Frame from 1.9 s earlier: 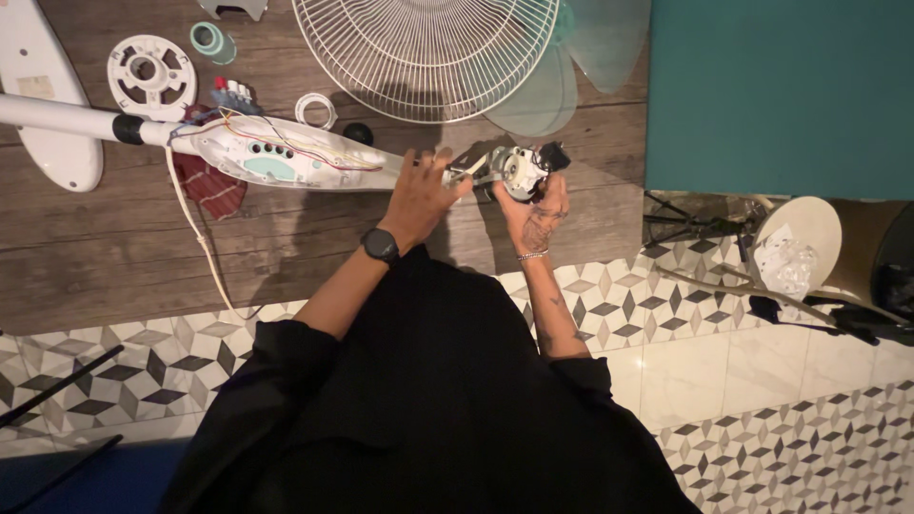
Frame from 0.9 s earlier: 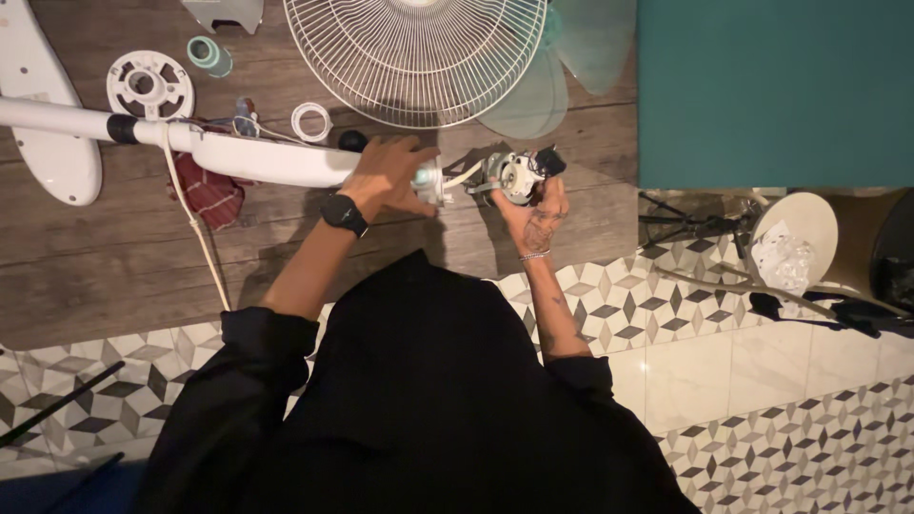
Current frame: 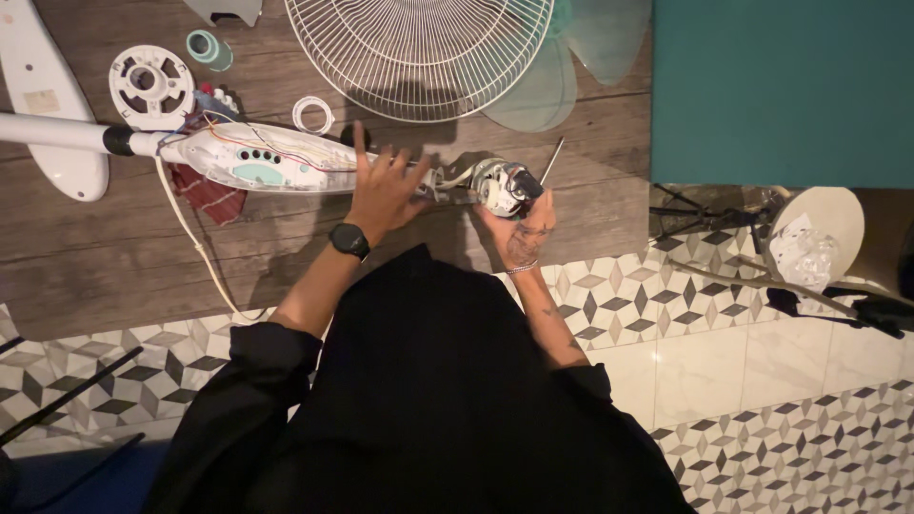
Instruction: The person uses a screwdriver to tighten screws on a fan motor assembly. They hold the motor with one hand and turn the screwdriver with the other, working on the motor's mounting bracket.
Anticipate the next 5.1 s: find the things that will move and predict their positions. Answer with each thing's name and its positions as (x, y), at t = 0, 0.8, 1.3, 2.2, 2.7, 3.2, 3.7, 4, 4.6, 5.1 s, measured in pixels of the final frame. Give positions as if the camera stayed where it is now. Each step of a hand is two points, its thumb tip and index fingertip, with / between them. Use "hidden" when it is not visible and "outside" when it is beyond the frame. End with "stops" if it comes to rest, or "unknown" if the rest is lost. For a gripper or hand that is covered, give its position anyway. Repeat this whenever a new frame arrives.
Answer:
white fan stand column with control housing: (243, 156) (240, 166) (238, 165) (254, 166) stops
fan motor assembly: (501, 187) (489, 184) (493, 176) (483, 147) (484, 142) (483, 141) (479, 143) (478, 138) (472, 140) (467, 134)
left hand: (425, 206)/(426, 155) (427, 218)/(433, 165) (433, 215)/(432, 165) (442, 190)/(441, 143) (432, 181)/(454, 180) (437, 181)/(446, 155) (437, 180)/(449, 166) (436, 182)/(450, 178) stops
right hand: (477, 203)/(516, 178) (461, 197)/(510, 188) (468, 198)/(510, 168) (463, 171)/(500, 136) (465, 167)/(499, 129) (459, 164)/(496, 130) (458, 167)/(497, 137) (455, 163)/(500, 108) (449, 171)/(475, 120) (447, 167)/(468, 122)

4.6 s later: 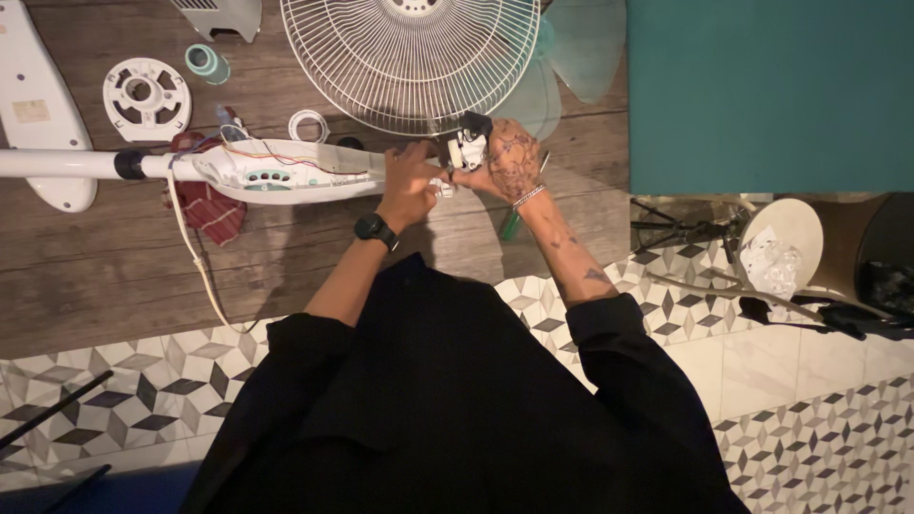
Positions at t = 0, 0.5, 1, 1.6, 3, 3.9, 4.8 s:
white fan stand column with control housing: (257, 168) (256, 171) (256, 171) (258, 179) (266, 182) stops
left hand: (431, 186)/(448, 181) (429, 190)/(446, 186) (433, 185)/(431, 137) (436, 187)/(433, 141) (441, 175)/(438, 154) (441, 189)/(436, 162) (420, 197)/(418, 156)
right hand: (447, 177)/(473, 125) (446, 172)/(466, 128) (449, 173)/(470, 123) (451, 169)/(477, 127) (445, 156)/(476, 133) (447, 154)/(483, 117) (455, 154)/(485, 119)

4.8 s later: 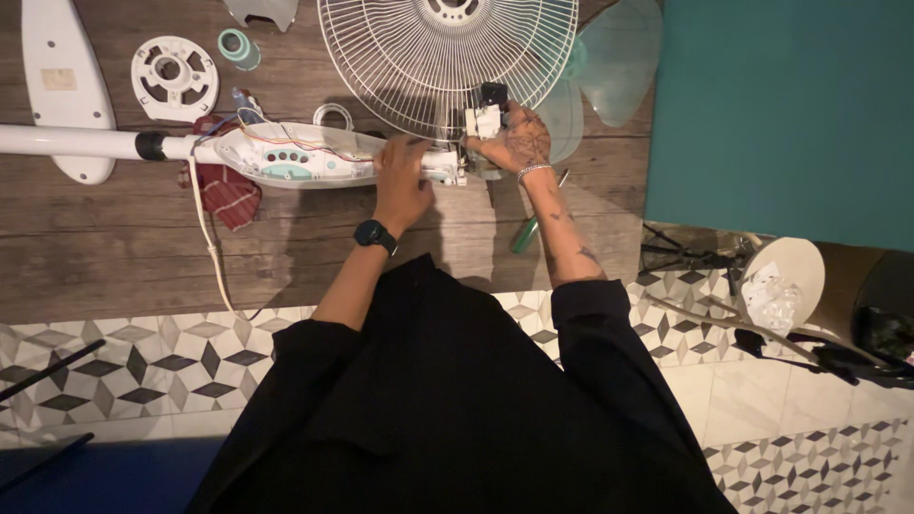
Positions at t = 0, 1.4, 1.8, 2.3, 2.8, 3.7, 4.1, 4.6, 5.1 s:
white fan stand column with control housing: (274, 153) (271, 176) (278, 185) (281, 200) (286, 202) (289, 198) (289, 203) stops
fan motor assembly: (484, 123) (507, 185) (517, 202) (500, 211) (502, 206) (496, 177) (498, 178) (497, 182) (501, 190)
left hand: (427, 183)/(429, 141) (434, 204)/(442, 177) (435, 211)/(449, 183) (433, 214)/(448, 196) (444, 225)/(451, 188) (451, 210)/(449, 170) (450, 214)/(444, 172) (449, 222)/(441, 174) (467, 233)/(433, 170)
right hand: (466, 142)/(498, 110) (490, 196)/(532, 165) (497, 216)/(536, 185) (482, 227)/(515, 191) (481, 224)/(514, 187) (469, 196)/(511, 155) (469, 195)/(513, 162) (467, 194)/(513, 164) (471, 200)/(518, 169)

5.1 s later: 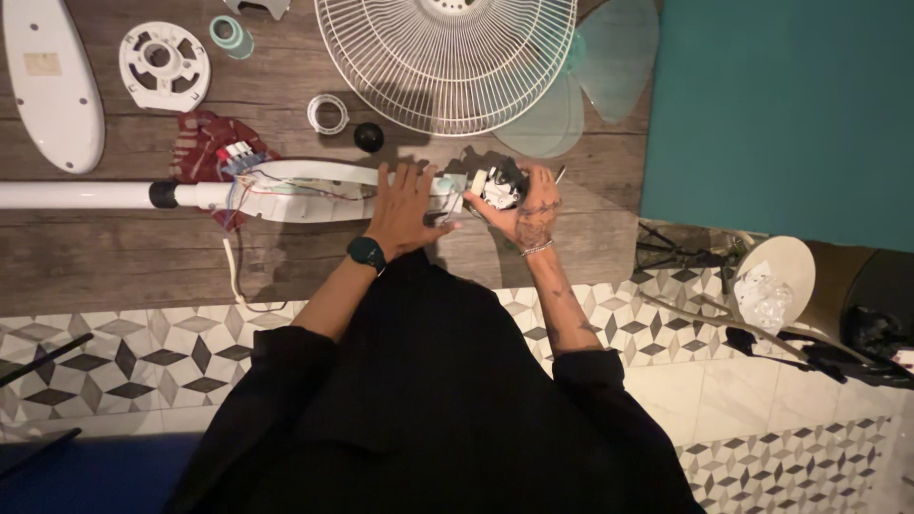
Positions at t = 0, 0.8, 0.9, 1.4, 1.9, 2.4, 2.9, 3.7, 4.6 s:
fan motor assembly: (498, 187) (497, 189) (494, 192) (490, 215) (484, 238) (485, 239) (495, 194) (502, 168) (511, 174)
left hand: (462, 229)/(431, 163) (457, 195)/(435, 174) (456, 186)/(431, 176) (428, 231)/(434, 189) (428, 235)/(435, 193) (426, 236)/(437, 189) (435, 202)/(452, 169) (433, 199)/(463, 168) (446, 201)/(474, 159)
right hand: (468, 195)/(516, 167) (468, 200)/(514, 171) (468, 203)/(512, 172) (464, 228)/(505, 197) (475, 252)/(499, 238) (482, 253)/(500, 243) (475, 212)/(509, 180) (482, 190)/(521, 143) (488, 200)/(529, 146)

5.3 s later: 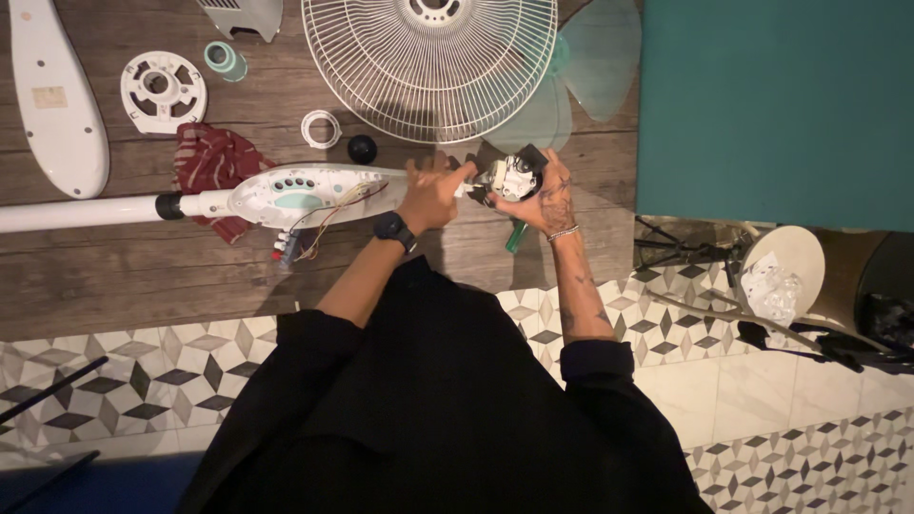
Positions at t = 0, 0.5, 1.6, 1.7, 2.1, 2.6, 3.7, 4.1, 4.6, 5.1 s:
left hand: (448, 201)/(473, 166) (459, 206)/(474, 171) (473, 186)/(471, 159) (469, 174)/(470, 153) (473, 200)/(463, 181) (438, 197)/(443, 146) (429, 206)/(449, 151) (430, 201)/(455, 152) (423, 194)/(450, 159) (433, 199)/(449, 164)

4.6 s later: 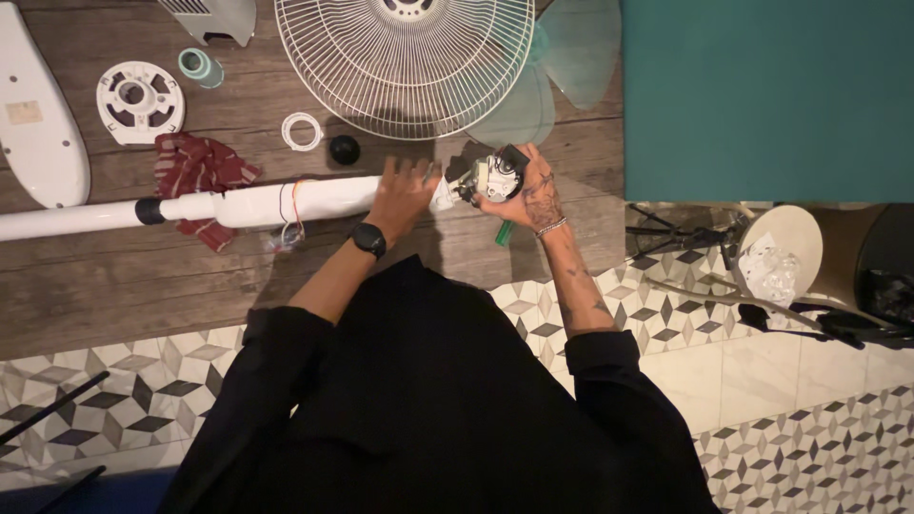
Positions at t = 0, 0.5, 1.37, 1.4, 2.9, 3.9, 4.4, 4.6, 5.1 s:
fan motor assembly: (496, 176) (493, 175) (495, 174) (495, 174) (497, 167) (486, 149) (481, 142) stops
left hand: (413, 196)/(437, 160) (423, 201)/(437, 165) (431, 203)/(444, 163) (429, 205)/(444, 164) (464, 202)/(446, 164) (455, 189)/(444, 170) stops
right hand: (479, 197)/(502, 152) (474, 199)/(499, 152) (475, 194)/(502, 151) (475, 194)/(502, 149) (483, 190)/(508, 141) (465, 168)/(484, 126) (466, 159)/(481, 130) (464, 159)/(481, 137) (506, 169)/(502, 170)

